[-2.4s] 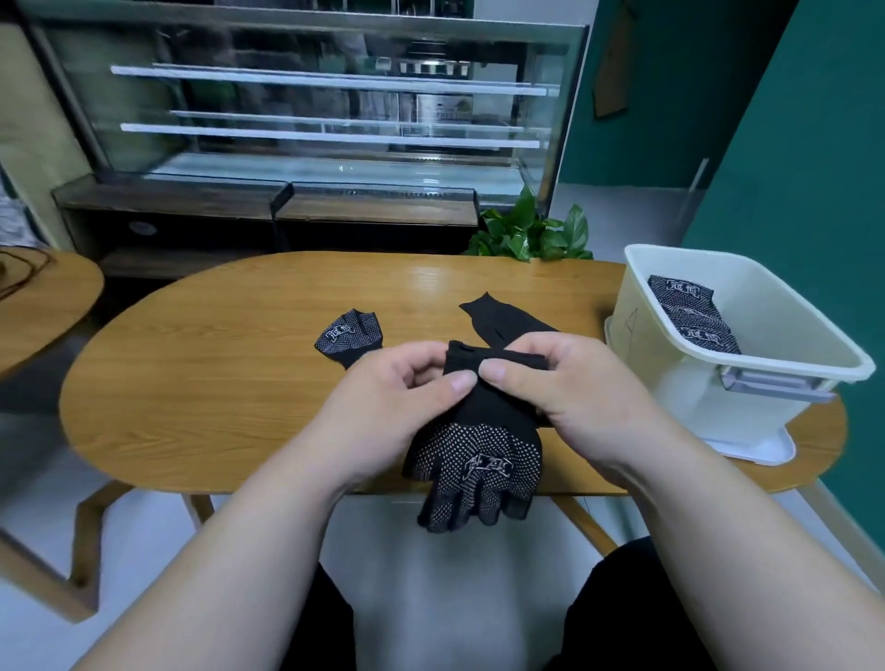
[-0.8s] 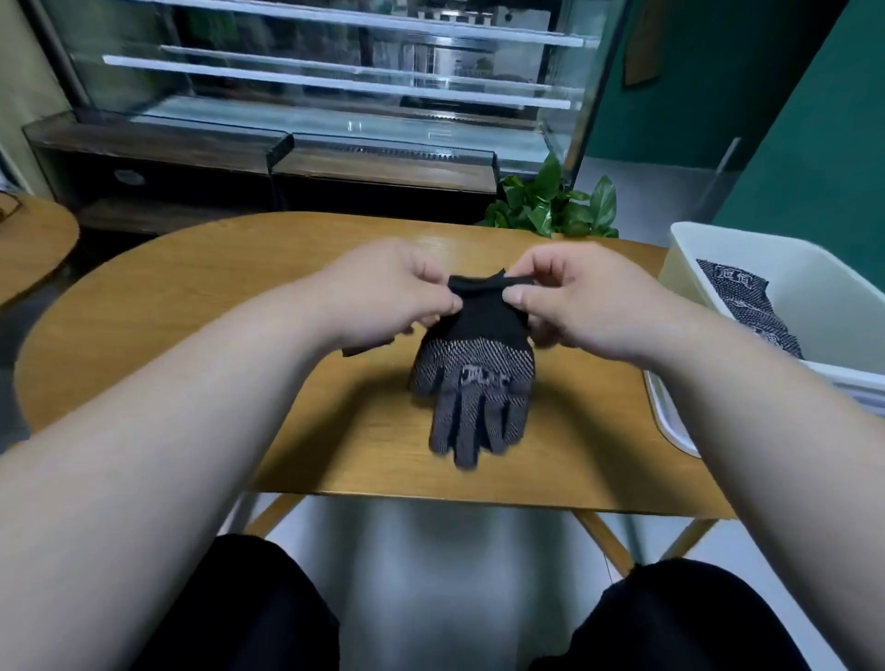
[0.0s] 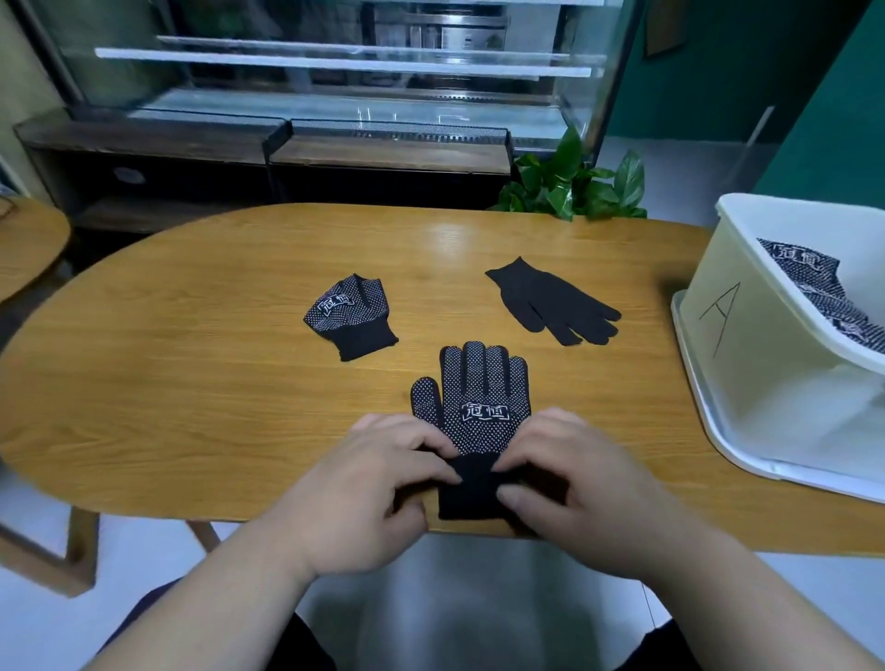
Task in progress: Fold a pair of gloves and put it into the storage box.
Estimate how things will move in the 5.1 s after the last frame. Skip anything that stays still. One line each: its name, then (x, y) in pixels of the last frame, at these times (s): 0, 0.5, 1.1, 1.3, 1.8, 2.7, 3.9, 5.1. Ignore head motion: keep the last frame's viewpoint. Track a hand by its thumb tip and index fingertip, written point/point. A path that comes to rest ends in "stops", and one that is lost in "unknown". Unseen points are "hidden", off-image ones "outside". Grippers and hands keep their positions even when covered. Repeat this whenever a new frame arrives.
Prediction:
left hand: (418, 503)/(462, 480) (435, 397)/(433, 381) (443, 340)/(427, 350) (448, 335)/(428, 352) (452, 336)/(435, 348) (444, 336)/(431, 347) (434, 386)/(428, 370) (449, 378)/(460, 373)
right hand: (499, 486)/(496, 477) (451, 395)/(445, 358) (515, 345)/(502, 341) (505, 346)/(510, 355) (487, 342)/(497, 358) (497, 348)/(496, 357) (502, 378)/(503, 352) (457, 416)/(472, 350)

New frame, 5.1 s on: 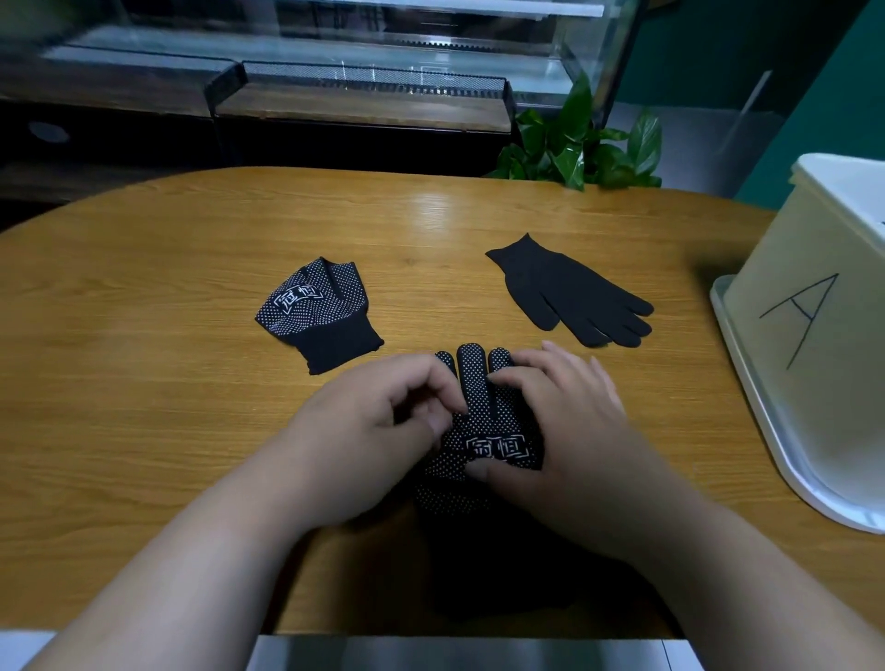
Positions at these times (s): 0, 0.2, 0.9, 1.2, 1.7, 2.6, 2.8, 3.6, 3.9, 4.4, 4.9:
pair of black dotted gloves: (473, 484) (487, 475) (488, 477) (491, 481) (505, 499) (490, 485) (490, 483) (502, 508) stops
left hand: (451, 410)/(467, 406) (426, 383)/(438, 381) (466, 370)/(448, 349) (482, 396)/(471, 371) (498, 500)/(490, 490) (479, 370)/(451, 389) (489, 385)/(467, 374) (502, 482)/(514, 437) (477, 526)/(502, 455) (474, 503)/(477, 483) (458, 512)/(472, 501)
right hand: (462, 461)/(477, 363) (510, 385)/(512, 340) (521, 374)/(529, 367) (527, 388)/(530, 362) (522, 488)/(505, 469) (506, 388)/(533, 409) (507, 397)/(528, 395) (531, 472)/(515, 468) (533, 512)/(500, 471) (534, 505)/(503, 472) (510, 520)/(498, 496)

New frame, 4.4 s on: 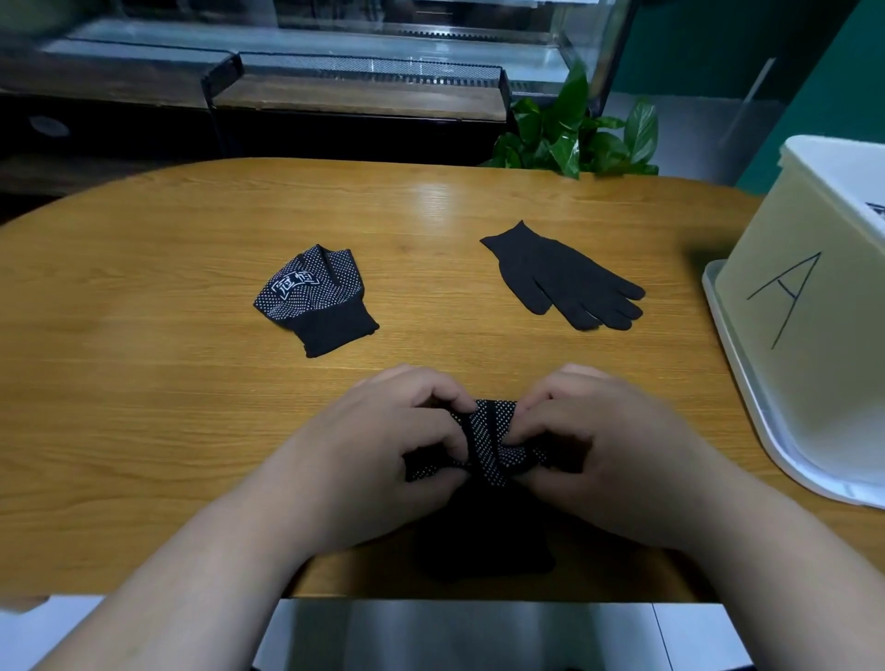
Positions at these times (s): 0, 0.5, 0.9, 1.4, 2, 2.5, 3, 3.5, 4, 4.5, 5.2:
pair of black dotted gloves: (484, 479) (484, 481) (487, 481) (486, 482) (489, 497) (485, 527) (489, 514) (505, 496) (512, 546) (531, 573) (529, 579)
left hand: (462, 475)/(466, 457) (446, 483)/(461, 473) (470, 458)/(486, 447) (464, 451)/(455, 399) (466, 507)/(459, 481) (474, 574)/(459, 524) (462, 541)/(456, 498) (480, 565)/(503, 505) (498, 447)/(497, 437) (508, 522)/(485, 499) (501, 535)/(494, 520)
right hand: (520, 476)/(492, 447) (497, 491)/(485, 468) (532, 458)/(504, 455) (493, 460)/(501, 404) (525, 492)/(510, 480) (536, 503)/(524, 508) (497, 611)/(512, 529) (563, 520)/(528, 486) (555, 515)/(523, 508) (541, 526)/(537, 512) (540, 531)/(549, 538)

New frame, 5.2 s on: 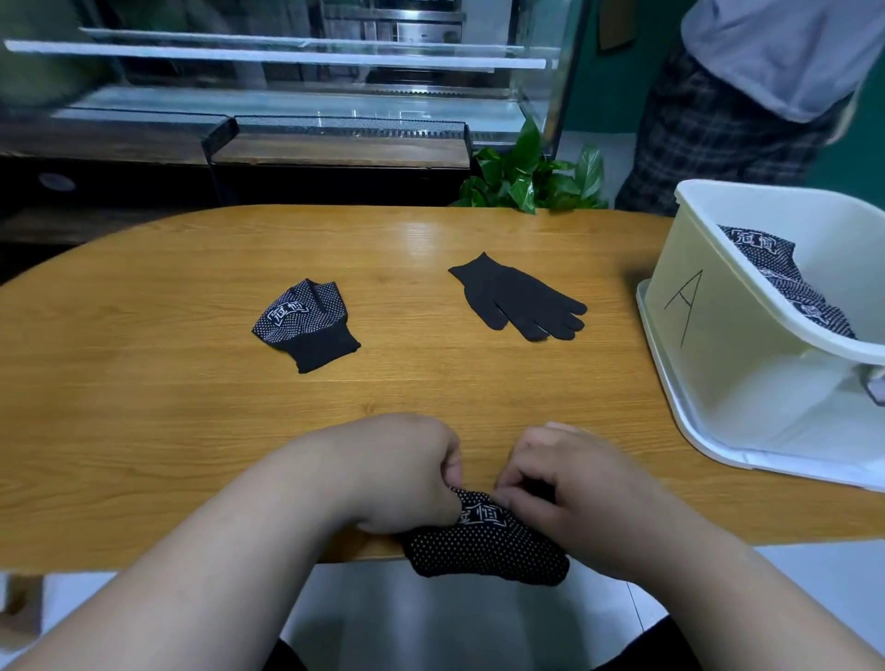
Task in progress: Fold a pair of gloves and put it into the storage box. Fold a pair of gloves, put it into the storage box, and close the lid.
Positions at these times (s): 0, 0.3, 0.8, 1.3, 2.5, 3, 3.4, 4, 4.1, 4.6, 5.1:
pair of black dotted gloves: (485, 540) (477, 505) (493, 447) (592, 363) (751, 240) (761, 235) stops
plain black glove: (517, 297) (517, 297) (517, 297) (517, 297) (517, 297) (517, 297) (517, 297) (517, 297) (517, 297) (492, 311) (418, 328)
left hand: (459, 502)/(455, 492) (453, 470)/(458, 455) (467, 428)/(469, 398) (534, 335)/(550, 324) (716, 209)/(717, 209) (721, 200)/(727, 208) (697, 152)/(694, 174) (414, 324)/(411, 339) (395, 328)/(392, 341) (364, 315)/(362, 326) (348, 322)/(355, 329)
right hand: (490, 496)/(500, 504) (505, 471)/(493, 476) (528, 417)/(508, 412) (628, 323)/(609, 308) (795, 225)/(776, 238) (819, 221)/(781, 230) (863, 153)/(823, 177) (480, 304)/(497, 322) (473, 308)/(484, 324) (455, 270)/(468, 280) (413, 375)/(400, 382)

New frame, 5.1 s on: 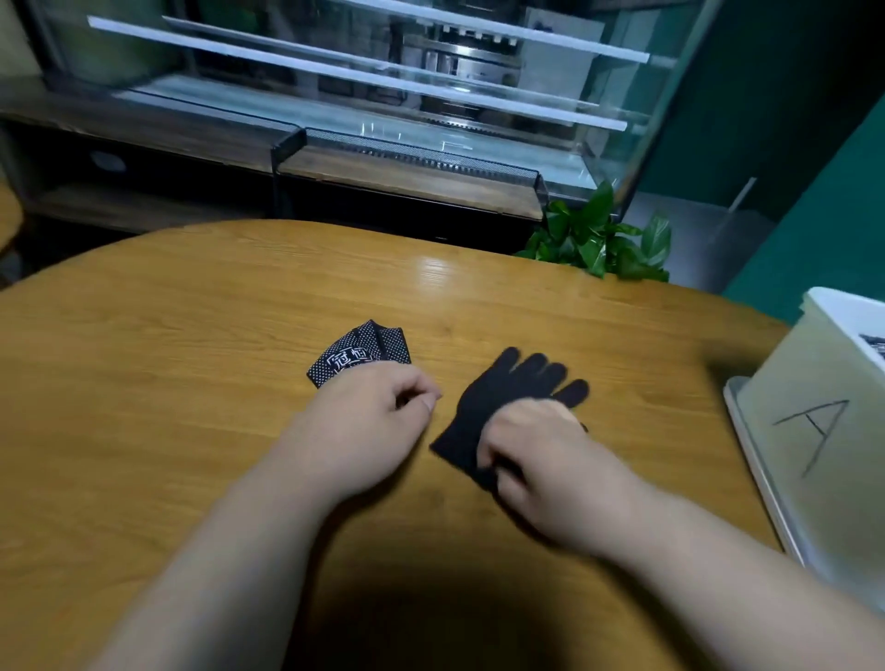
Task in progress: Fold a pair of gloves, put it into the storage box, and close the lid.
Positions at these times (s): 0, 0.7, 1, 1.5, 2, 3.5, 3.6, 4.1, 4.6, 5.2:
plain black glove: (498, 404) (519, 528) (512, 527) (512, 527) (512, 527) (466, 470) (462, 471) (461, 479) outside outside
black glove with white dots: (359, 356) (359, 356) (359, 356) (366, 370) (351, 462) (525, 527) (522, 526) (524, 536) outside outside
left hand: (431, 393)/(438, 402) (533, 658)/(523, 594) (429, 464)/(427, 439) (377, 417)/(374, 417) (439, 300)/(411, 317) outside/(536, 585) outside/(521, 596) (518, 667)/(504, 655) outside/(597, 629) unknown
right hand: (495, 466)/(479, 471) (549, 629)/(553, 619) (574, 553)/(577, 532) (585, 509)/(580, 507) (593, 502)/(589, 508) (559, 667)/(555, 624) outside/(544, 630) outside/(569, 663) outside unknown

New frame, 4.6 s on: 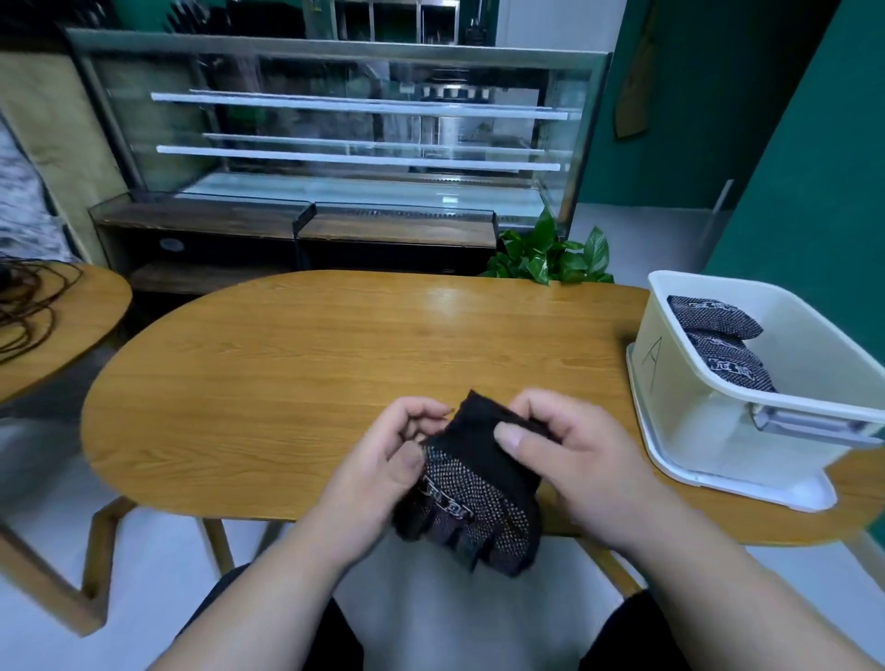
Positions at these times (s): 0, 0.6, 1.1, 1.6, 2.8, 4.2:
plain black glove: (477, 477) (508, 435) (504, 419) (487, 432) (529, 398) (479, 299)
black glove with white dots: (470, 484) (503, 449) (500, 426) (474, 448) (531, 400) (478, 286)
left hand: (441, 439)/(451, 417) (470, 528)/(499, 472) (451, 506)/(475, 501) (464, 498)/(548, 495) (494, 429)/(511, 417) (482, 249)/(477, 247)
right hand: (494, 436)/(506, 451) (531, 311)/(515, 322) (533, 289)/(511, 296) (502, 268)/(475, 273) (551, 270)/(551, 286) (498, 248)/(500, 249)

